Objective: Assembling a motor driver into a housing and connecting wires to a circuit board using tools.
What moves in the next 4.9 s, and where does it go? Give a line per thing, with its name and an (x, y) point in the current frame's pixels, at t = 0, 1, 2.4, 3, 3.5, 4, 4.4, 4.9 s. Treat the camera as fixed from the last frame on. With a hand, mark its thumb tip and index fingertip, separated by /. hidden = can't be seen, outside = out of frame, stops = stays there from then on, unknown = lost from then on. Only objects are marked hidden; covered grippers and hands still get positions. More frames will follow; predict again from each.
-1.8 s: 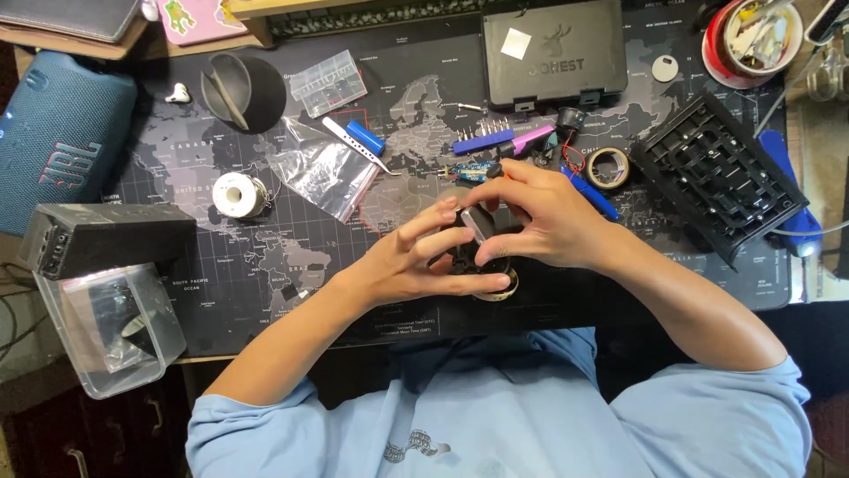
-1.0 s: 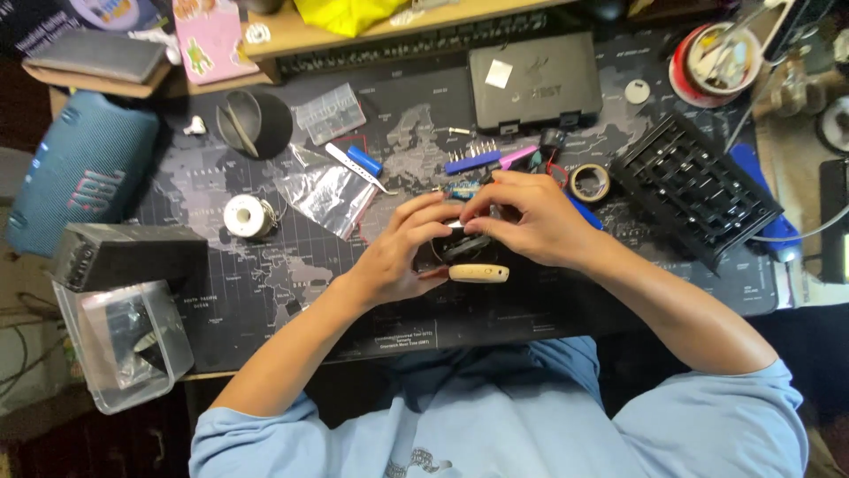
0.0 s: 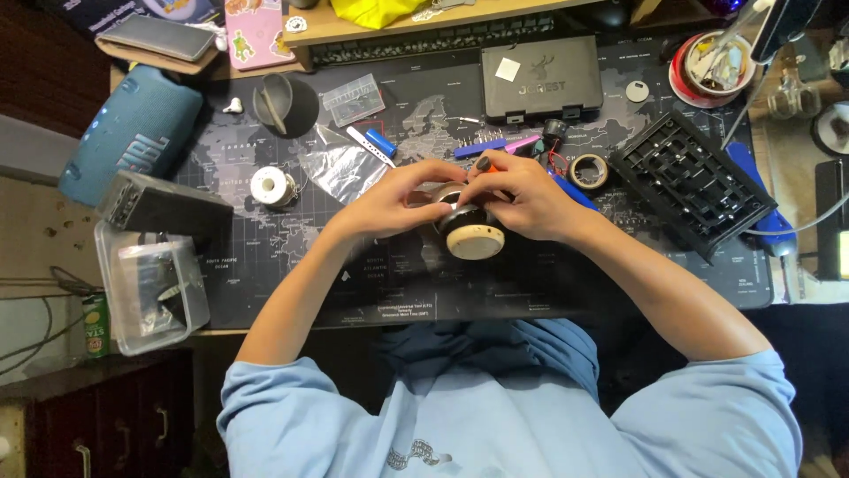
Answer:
silver cylindrical speaker housing: (451, 203) (447, 202) (446, 189) (444, 187) (440, 186) (447, 193) stops
flat silver battery: (458, 208) (452, 203) (453, 184) (450, 191) (445, 196) (448, 199) (453, 193) (456, 199)
orange and black screwdriver: (486, 165) (484, 168) (483, 144) (480, 143) (482, 154) (481, 152) (481, 141) (482, 142)
left hand: (452, 207)/(464, 178) (451, 204)/(467, 181) (446, 183)/(467, 173) (444, 193)/(468, 170) (439, 214)/(469, 169) (437, 226)/(469, 173) (453, 202)/(471, 171) (449, 197)/(471, 175)
right hand: (475, 196)/(462, 202) (461, 215)/(476, 220) (458, 184)/(453, 178) (456, 184)/(455, 184) (459, 186)/(453, 179) (463, 189)/(460, 194) (456, 191)/(458, 181) (456, 197)/(466, 178)

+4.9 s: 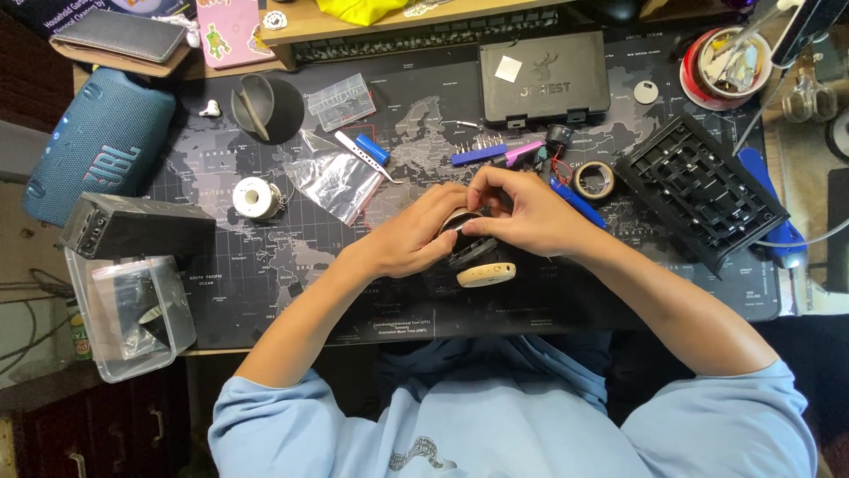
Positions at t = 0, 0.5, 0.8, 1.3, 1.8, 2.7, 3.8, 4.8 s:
orange and black screwdriver: (492, 174) (492, 174) (489, 213) hidden hidden hidden (499, 193) (505, 186)
left hand: (457, 233)/(479, 206) (460, 229)/(477, 206) (451, 215)/(477, 206) (445, 208)/(474, 201) (449, 221)/(476, 208) (449, 216)/(475, 203) (459, 236)/(468, 201) (459, 226)/(463, 197)
right hand: (464, 231)/(474, 209) (467, 231)/(471, 214) (471, 248)/(473, 233) (473, 241)/(464, 233) (481, 252)/(461, 233) (486, 241)/(462, 221) (481, 216)/(469, 221) (483, 214)/(482, 213)

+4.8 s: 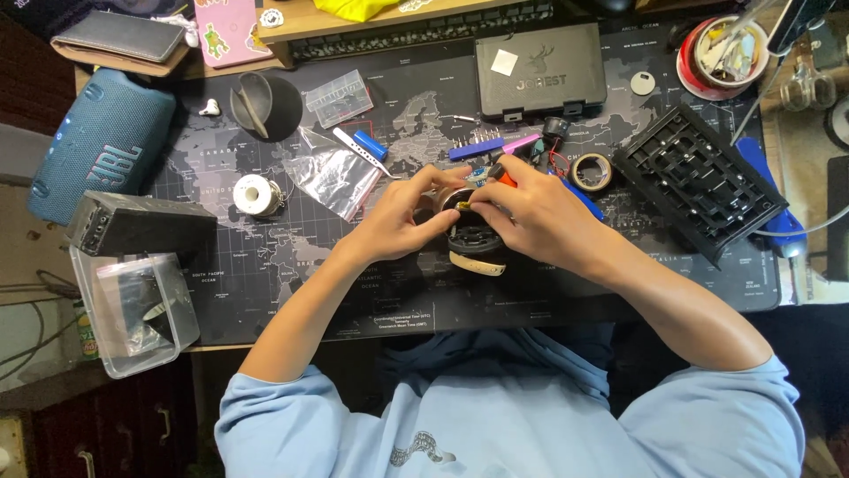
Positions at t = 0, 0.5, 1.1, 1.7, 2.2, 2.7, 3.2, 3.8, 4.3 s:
gold round base with black inner plate: (478, 262) (482, 256) (462, 242) (420, 217) (432, 207) stops
flat silver battery: (466, 208) (467, 202) (469, 188) (461, 193) (454, 195) stops
orange and black screwdriver: (503, 177) (510, 162) (512, 161) (504, 168) (493, 185) (492, 173) stops
left hand: (458, 217)/(461, 188) (460, 216)/(458, 188) (499, 273)/(473, 194) (438, 222)/(453, 190) (442, 214)/(429, 198) (443, 211)/(442, 179) (440, 212)/(449, 180) (440, 219)/(446, 183) (442, 221)/(450, 182)
right hand: (481, 205)/(480, 204) (481, 196)/(482, 189) (480, 199)/(487, 191) (479, 200)/(481, 195) (471, 216)/(470, 207) (467, 232)/(452, 166) (459, 228)/(446, 162) (460, 229)/(442, 167) (462, 229)/(445, 171)

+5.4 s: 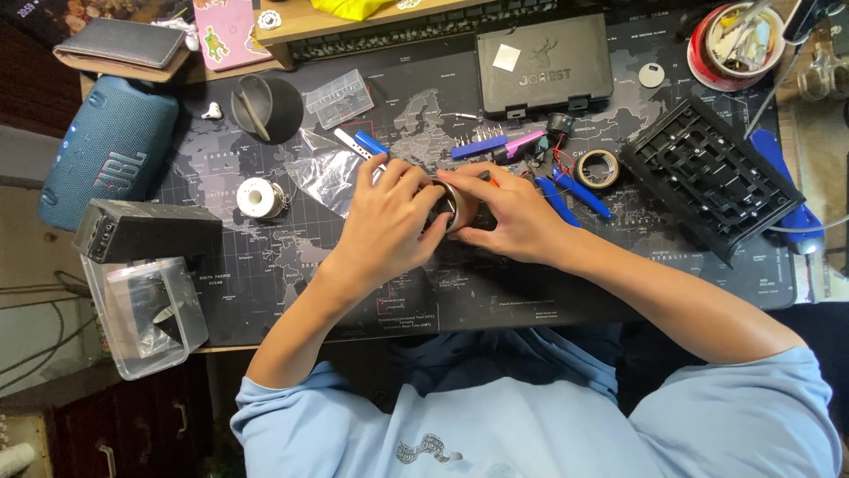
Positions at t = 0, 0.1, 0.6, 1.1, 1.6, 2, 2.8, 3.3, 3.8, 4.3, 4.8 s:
silver cylindrical speaker housing: (458, 207) (457, 206) (458, 204) (458, 203) (460, 203) (463, 204) (457, 202) (446, 205) (442, 210) (438, 202) (438, 204)
gold round base with black inner plate: hidden hidden hidden hidden hidden hidden (408, 201) (402, 198) (436, 151) (430, 164) (445, 178)
orange and black screwdriver: (488, 178) (489, 177) (491, 175) (491, 174) (492, 177) (490, 176) (501, 168) (504, 187) (493, 194) (483, 196) (504, 206)
left hand: (441, 214)/(438, 193) (443, 213)/(438, 192) (442, 214)/(441, 191) (436, 218)/(433, 203) (441, 216)/(436, 200) (444, 217)/(439, 197) (431, 286)/(433, 157) (444, 244)/(443, 171) (427, 216)/(446, 160) (439, 219)/(440, 160) (438, 211)/(441, 164)
right hand: (455, 233)/(440, 175) (454, 232)/(441, 175) (460, 230)/(441, 174) (457, 230)/(443, 174) (457, 231)/(444, 175) (461, 230)/(448, 177) (457, 240)/(458, 176) (453, 237)/(454, 196) (455, 228)/(462, 211) (449, 223)/(459, 210) (469, 209)/(462, 215)

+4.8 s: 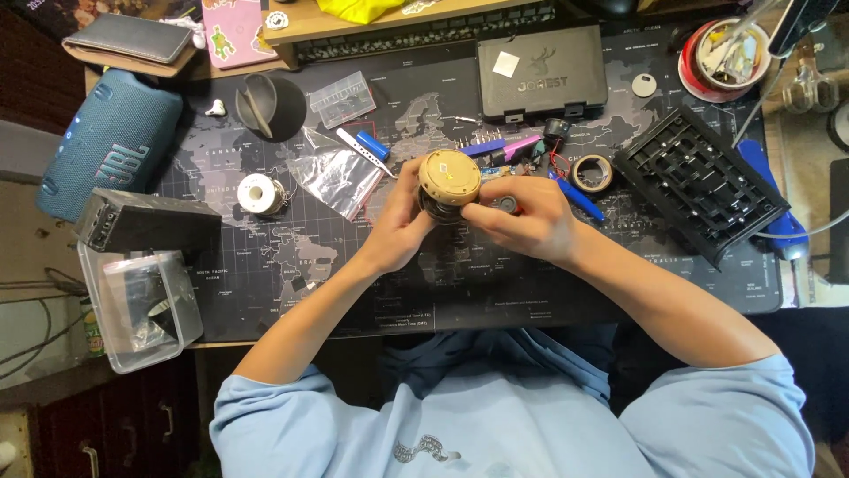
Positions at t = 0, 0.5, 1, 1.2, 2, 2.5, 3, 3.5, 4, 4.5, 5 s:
silver cylindrical speaker housing: (440, 202) (437, 199) (433, 197) (436, 196) (436, 190) (431, 193) (432, 199) (428, 196) (425, 195) (423, 198) (432, 209)
gold round base with black inner plate: (448, 177) (451, 172) (446, 179) (450, 175) (460, 146) (450, 166) (460, 175) (460, 169) (461, 170) (450, 181) (466, 205)
orange and black screwdriver: (505, 204) (518, 179) (508, 193) (512, 189) (526, 156) (511, 200) (512, 205) (505, 198) (499, 186) (498, 205) (509, 184)
left hand: (441, 209)/(445, 163) (444, 196)/(448, 161) (438, 187)/(437, 161) (445, 192)/(440, 158) (457, 223)/(443, 156) (452, 225)/(434, 152) (453, 231)/(443, 160) (453, 231)/(437, 161) (457, 224)/(432, 157) (442, 209)/(432, 163) (457, 225)/(451, 173)
right hand: (471, 207)/(464, 213) (469, 201)/(471, 199) (467, 205)/(464, 209) (466, 201)/(472, 207) (479, 185)/(486, 180) (482, 203)/(469, 207) (480, 215)/(473, 218) (472, 212)/(470, 214) (465, 209)/(466, 213) (458, 216)/(465, 222) (451, 236)/(445, 170)

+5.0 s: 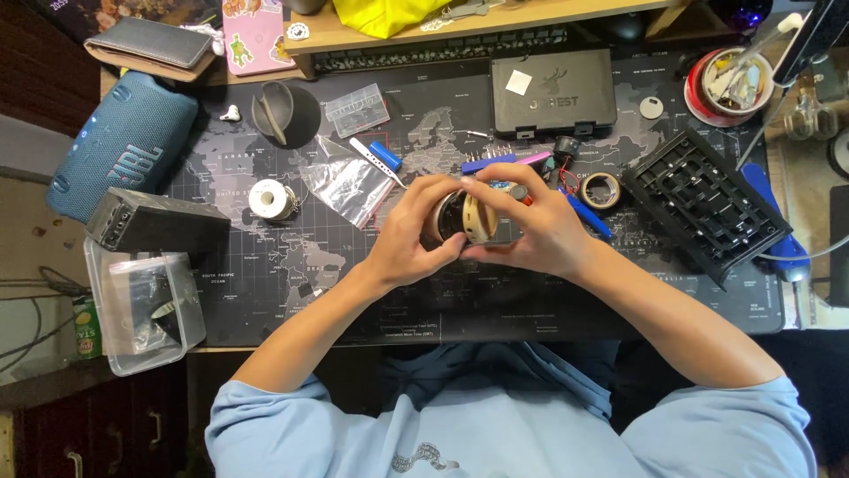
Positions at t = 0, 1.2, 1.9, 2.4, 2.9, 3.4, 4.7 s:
silver cylindrical speaker housing: (444, 219) (451, 227) (448, 236) (445, 240) (444, 238) (439, 234) (455, 208)
gold round base with black inner plate: (479, 216) (498, 229) (494, 236) (504, 245) (493, 240) (488, 238) (430, 168)
left hand: (468, 235)/(464, 184) (471, 257)/(469, 192) (466, 269)/(474, 201) (462, 260)/(475, 211) (463, 258)/(470, 212) (456, 246)/(464, 209) (454, 232)/(426, 177)
right hand: (462, 246)/(461, 181) (475, 253)/(471, 198) (473, 266)/(465, 207) (492, 270)/(467, 215) (480, 258)/(470, 219) (473, 257)/(468, 214) (452, 252)/(477, 169)

